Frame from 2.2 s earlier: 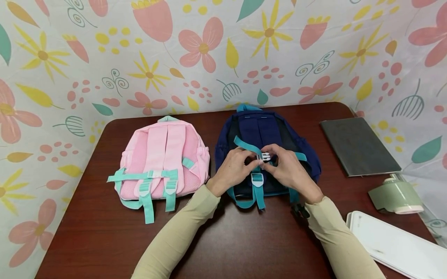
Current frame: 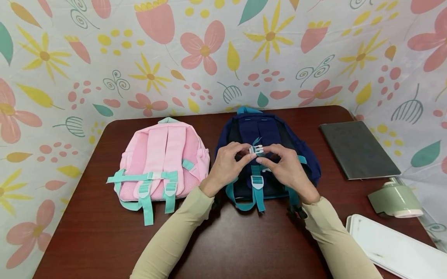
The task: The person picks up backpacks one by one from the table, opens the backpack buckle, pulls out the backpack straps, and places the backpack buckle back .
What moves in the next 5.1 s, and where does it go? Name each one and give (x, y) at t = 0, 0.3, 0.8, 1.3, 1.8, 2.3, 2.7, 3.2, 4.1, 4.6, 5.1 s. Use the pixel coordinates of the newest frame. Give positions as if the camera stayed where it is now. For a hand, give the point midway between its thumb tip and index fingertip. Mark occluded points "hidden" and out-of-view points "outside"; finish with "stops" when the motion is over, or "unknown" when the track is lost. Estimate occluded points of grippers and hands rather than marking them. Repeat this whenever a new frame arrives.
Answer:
navy backpack's teal chest strap with white buckle: (256, 150) (255, 148) (254, 148) (249, 148) (243, 152) (238, 157) (236, 158) stops
left hand: (261, 152) (261, 151) (260, 150) (254, 150) (247, 152) (241, 156) (237, 154) (221, 151) (157, 171) (161, 172) (160, 173)
right hand: (266, 155) (265, 158) (264, 154) (262, 157) (259, 160) (255, 162) (255, 162) (250, 155) (168, 173) stops

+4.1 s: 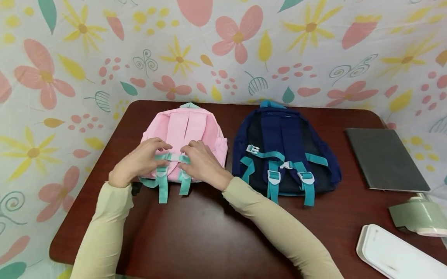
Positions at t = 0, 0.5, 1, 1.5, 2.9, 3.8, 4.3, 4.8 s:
right hand: (188, 159) (184, 159) (184, 159) (183, 158) (184, 158) (181, 156) (178, 156) (175, 157)

